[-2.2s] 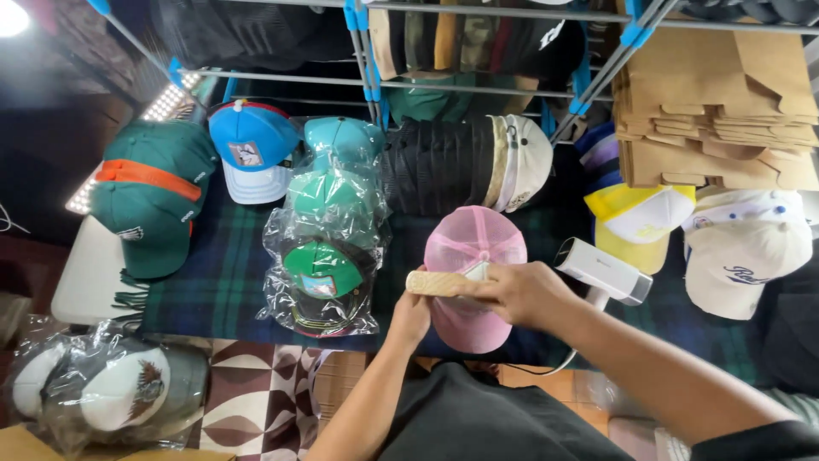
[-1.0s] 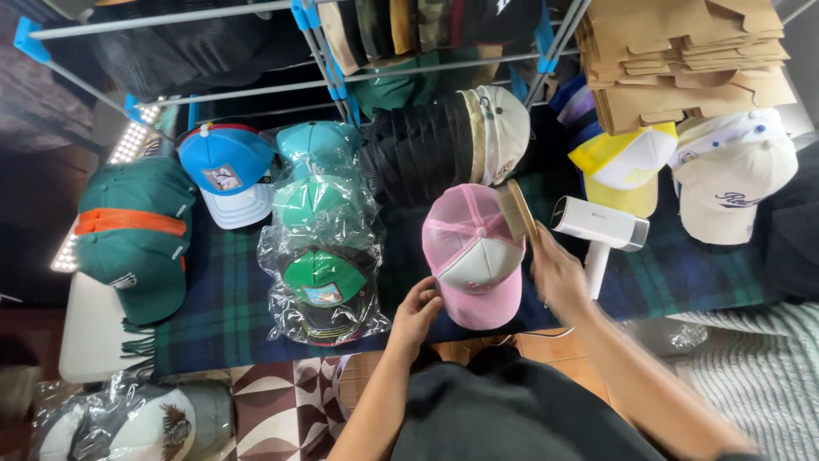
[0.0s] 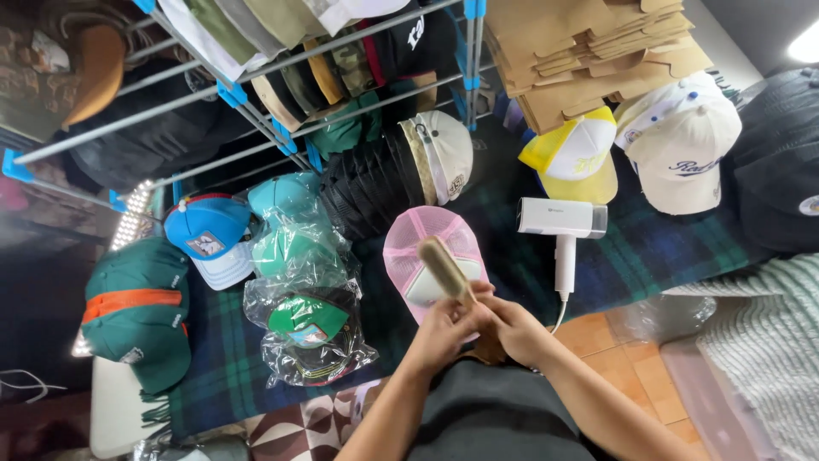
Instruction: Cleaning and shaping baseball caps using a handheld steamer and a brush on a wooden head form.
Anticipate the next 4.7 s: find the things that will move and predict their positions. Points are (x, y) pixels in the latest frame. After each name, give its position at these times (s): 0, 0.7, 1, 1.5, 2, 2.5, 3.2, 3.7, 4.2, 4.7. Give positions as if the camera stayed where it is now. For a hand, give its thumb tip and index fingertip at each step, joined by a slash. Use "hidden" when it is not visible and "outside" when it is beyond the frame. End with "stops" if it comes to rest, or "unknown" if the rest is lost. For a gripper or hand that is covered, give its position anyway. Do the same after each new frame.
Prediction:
wooden cleaning brush: (453, 278) (439, 270) (411, 243) (453, 200) (487, 241) (405, 203) (428, 333) (421, 331) (433, 342) (483, 296)
left hand: (495, 310)/(492, 282) (403, 275)/(408, 263) (391, 269)/(387, 264) (446, 207)/(433, 205) (504, 256)/(472, 235) (393, 219)/(406, 196) (439, 352)/(419, 337) (437, 352)/(446, 343) (432, 363)/(429, 338) (482, 322)/(497, 285)
right hand: (476, 314)/(463, 324) (481, 305)/(488, 284) (482, 306)/(490, 285) (481, 306)/(487, 286) (479, 311)/(484, 293) (486, 309)/(489, 293) (487, 310)/(492, 310) (474, 237)/(467, 220) (395, 250)/(387, 229) (399, 246)/(389, 228)

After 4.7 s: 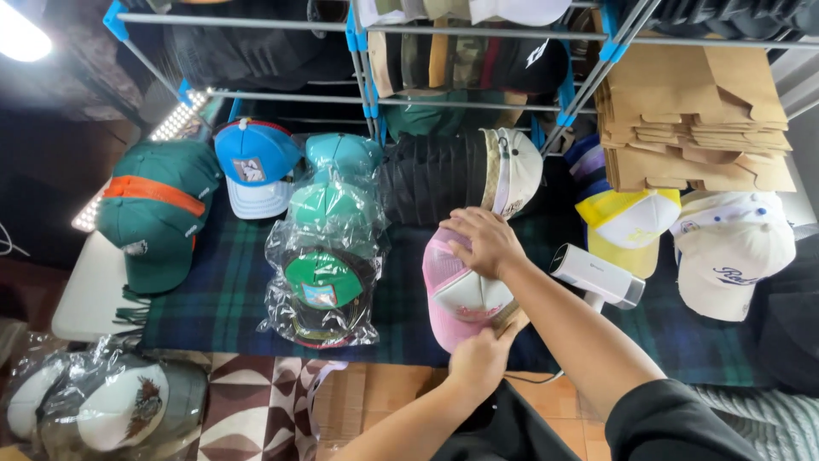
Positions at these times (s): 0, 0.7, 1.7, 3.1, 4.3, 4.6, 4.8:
wooden cleaning brush: (504, 321) (506, 325) (448, 355) (422, 340) (432, 217) (425, 318) (485, 378)
left hand: (494, 346)/(523, 316) (500, 342)/(521, 314) (435, 377)/(455, 354) (427, 364)/(415, 338) (433, 231)/(429, 211) (435, 341)/(416, 320) (488, 407)/(482, 378)
right hand: (449, 244)/(441, 223) (450, 244)/(443, 222) (451, 244)/(445, 222) (471, 228)/(461, 220) (485, 223)/(484, 195) (484, 222)/(478, 202) (479, 223)/(472, 211)

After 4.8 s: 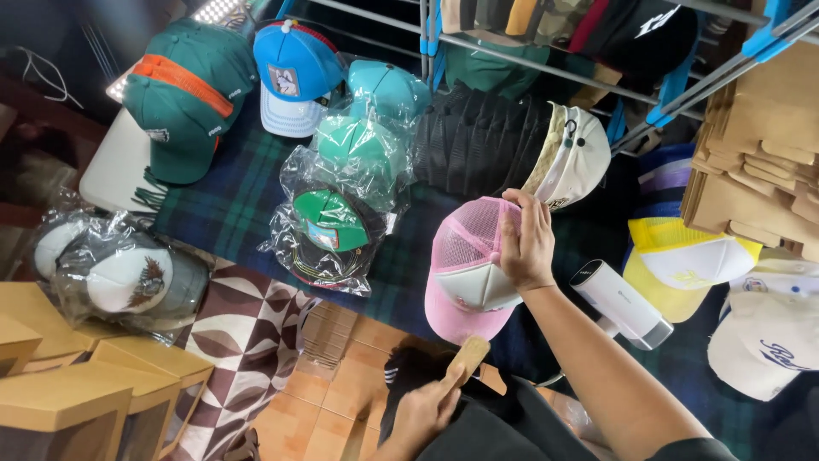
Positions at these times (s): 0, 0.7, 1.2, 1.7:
wooden cleaning brush: (462, 366) (409, 326) (472, 242) (552, 307)
left hand: (455, 394)/(459, 365) (407, 350)/(410, 323) (467, 281)/(443, 233) (474, 288)/(486, 275)
right hand: (507, 215)/(505, 197) (492, 221)/(490, 208) (527, 279)/(520, 267) (537, 320)/(582, 291)

